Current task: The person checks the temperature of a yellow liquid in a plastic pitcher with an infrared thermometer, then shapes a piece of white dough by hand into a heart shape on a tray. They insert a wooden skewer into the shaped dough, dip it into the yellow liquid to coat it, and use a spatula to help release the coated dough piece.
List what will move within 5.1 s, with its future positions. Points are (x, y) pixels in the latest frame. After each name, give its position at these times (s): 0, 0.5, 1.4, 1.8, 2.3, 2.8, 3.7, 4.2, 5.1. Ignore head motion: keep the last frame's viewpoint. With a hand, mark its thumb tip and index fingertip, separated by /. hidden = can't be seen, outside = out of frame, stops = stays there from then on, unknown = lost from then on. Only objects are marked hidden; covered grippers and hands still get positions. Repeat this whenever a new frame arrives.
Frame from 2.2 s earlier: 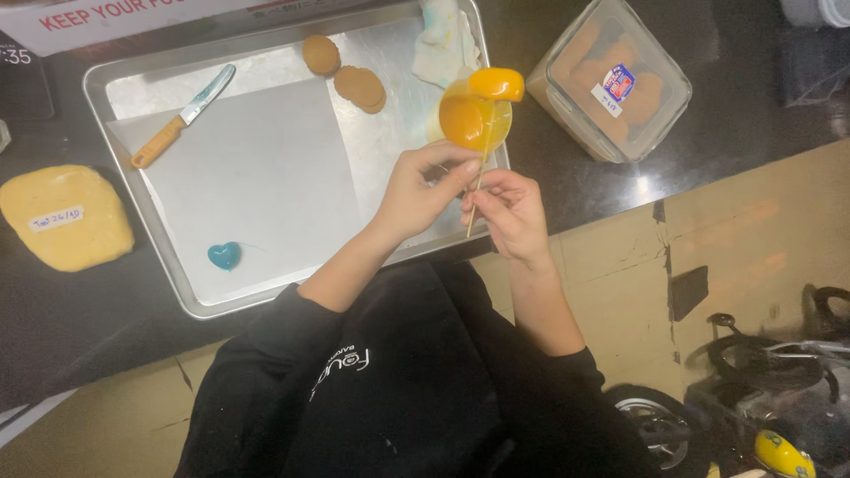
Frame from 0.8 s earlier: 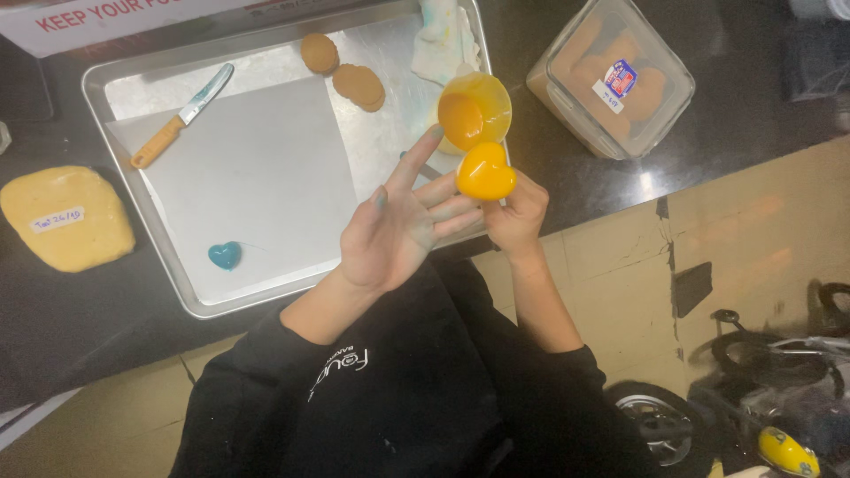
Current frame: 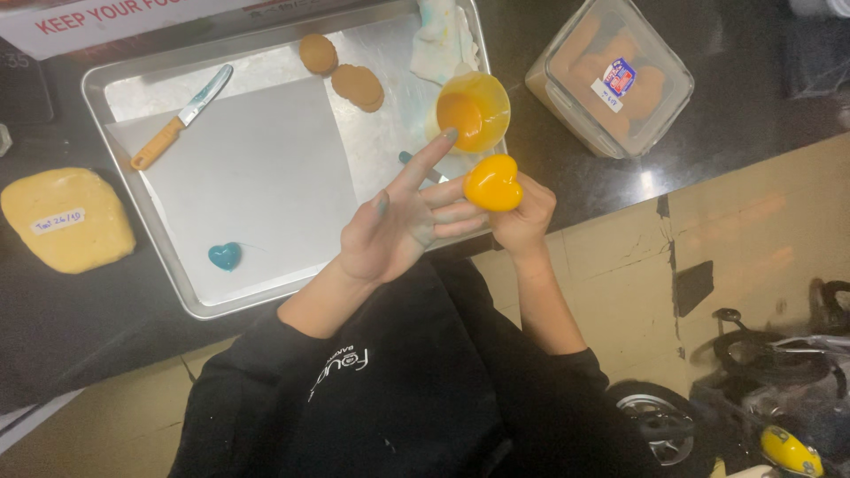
yellow glazed heart: (494, 185) (485, 184) (459, 177) (459, 180) (460, 180) (403, 156) (400, 139) (416, 152) (404, 175)
wooden skewer: hidden hidden (582, 242) (575, 244) (585, 248) (535, 78) (481, 77) (600, 137) (560, 217)
left hand: (377, 194)/(451, 138) (360, 195)/(441, 133) (354, 229)/(404, 133) (356, 232)/(406, 134) (355, 232)/(405, 135) (295, 218)/(340, 124) (301, 191)/(342, 114) (292, 192)/(361, 115) (297, 242)/(341, 136)
right hand: (488, 186)/(490, 182) (500, 188)/(502, 160) (615, 275)/(621, 245) (608, 272)/(612, 244) (616, 280)/(627, 250) (555, 84)/(549, 77) (506, 78)/(501, 95) (591, 130)/(596, 132) (614, 242)/(615, 222)

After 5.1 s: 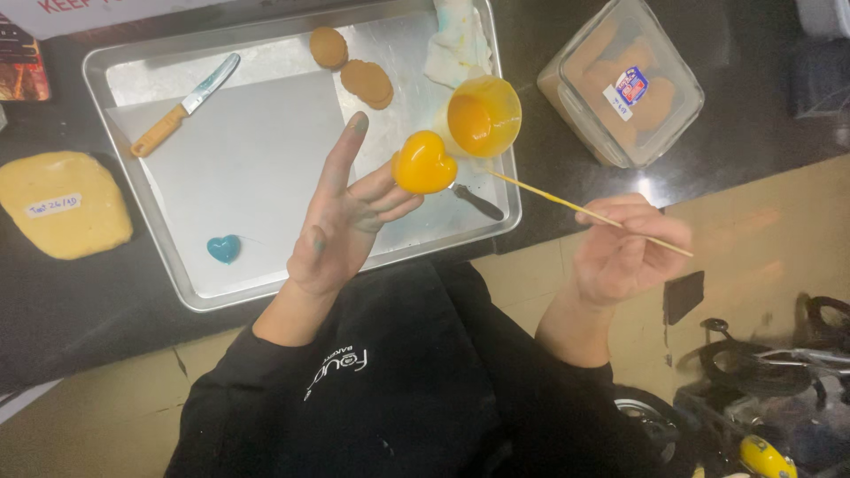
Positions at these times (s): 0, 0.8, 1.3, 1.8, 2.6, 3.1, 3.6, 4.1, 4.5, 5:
yellow glazed heart: (424, 163) (341, 142) (235, 149) (271, 143) (294, 128) (311, 130) (312, 130) (331, 132) (365, 128) (406, 151)
wooden skewer: (588, 212) (400, 228) (409, 225) stops
black-handled offset spatula: (466, 195) (466, 195) (430, 203) (493, 81) (545, 91) (526, 65) (516, 86) (538, 103) (605, 71) (651, 130)
left hand: (314, 228)/(358, 121) (227, 215)/(269, 113) (115, 252)/(158, 141) (156, 243)/(193, 129) (177, 216)/(216, 109) (195, 211)/(234, 108) (198, 210)/(240, 107) (216, 208)/(261, 106) (247, 189)/(300, 99) (276, 183)/(352, 107)
right hand: (635, 241)/(636, 221) (414, 214)/(421, 203) (457, 217)/(463, 198) (520, 115)/(513, 100) (564, 118)/(553, 103) (536, 100)/(531, 77) (532, 116)/(523, 97) (554, 121)/(540, 110) (602, 115)/(612, 102) (728, 150)/(713, 129)

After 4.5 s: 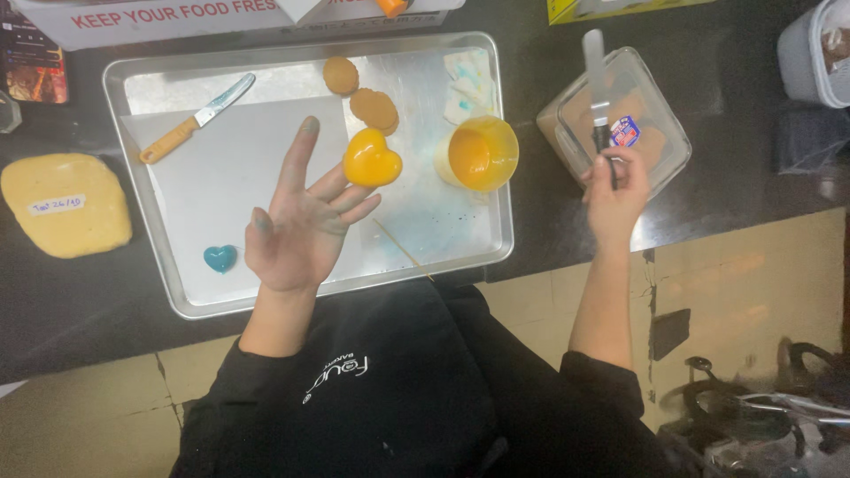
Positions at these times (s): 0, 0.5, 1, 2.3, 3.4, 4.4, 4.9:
yellow glazed heart: (371, 159) (408, 183) (397, 183) (394, 173) (390, 175) (439, 200) (462, 204)
black-handled offset spatula: (600, 119) (638, 183) (618, 160) (604, 141) (547, 141) (578, 199) (580, 207)
left hand: (253, 211)/(311, 126) (281, 207)/(360, 136) (270, 213)/(348, 137) (269, 205)/(342, 130) (268, 211)/(338, 133) (328, 224)/(394, 148) (367, 218)/(425, 151)
right hand: (596, 157)/(606, 146) (709, 206)/(697, 185) (687, 157)/(660, 164) (650, 163)/(634, 162) (569, 147)/(567, 144) (640, 198)/(636, 191) (641, 206)/(634, 200)

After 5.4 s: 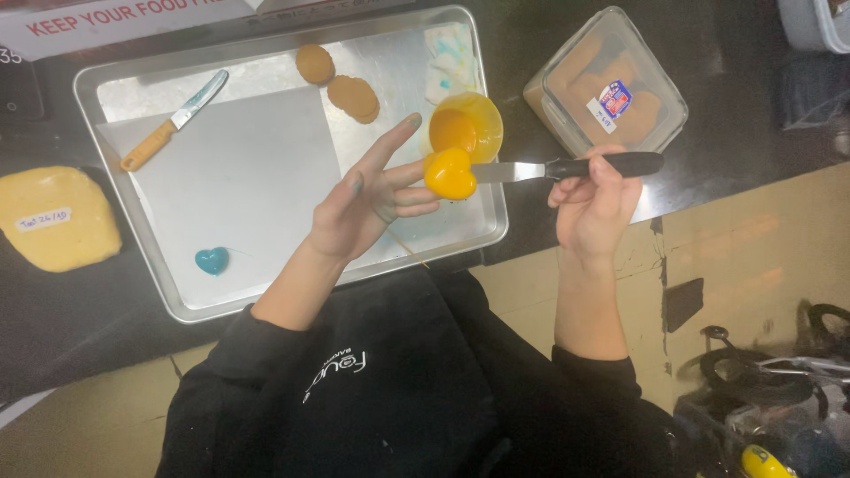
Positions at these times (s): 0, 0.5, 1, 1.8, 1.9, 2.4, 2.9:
yellow glazed heart: (450, 174) (480, 140) (510, 132) (508, 134) (509, 135) (501, 135) (499, 135)
black-handled offset spatula: (547, 170) (570, 154) (592, 159) (582, 163) (582, 164) (570, 163) (564, 164)
left hand: (352, 176)/(413, 122) (396, 145)/(429, 102) (431, 122)/(435, 98) (422, 143)/(471, 88) (412, 145)/(463, 108) (387, 162)/(409, 131) (392, 171)/(389, 146)
right hand: (602, 161)/(593, 156) (623, 155)/(616, 149) (641, 168)/(635, 159) (628, 175)/(624, 166) (627, 175)/(621, 167) (612, 175)/(608, 169) (608, 164)/(601, 162)

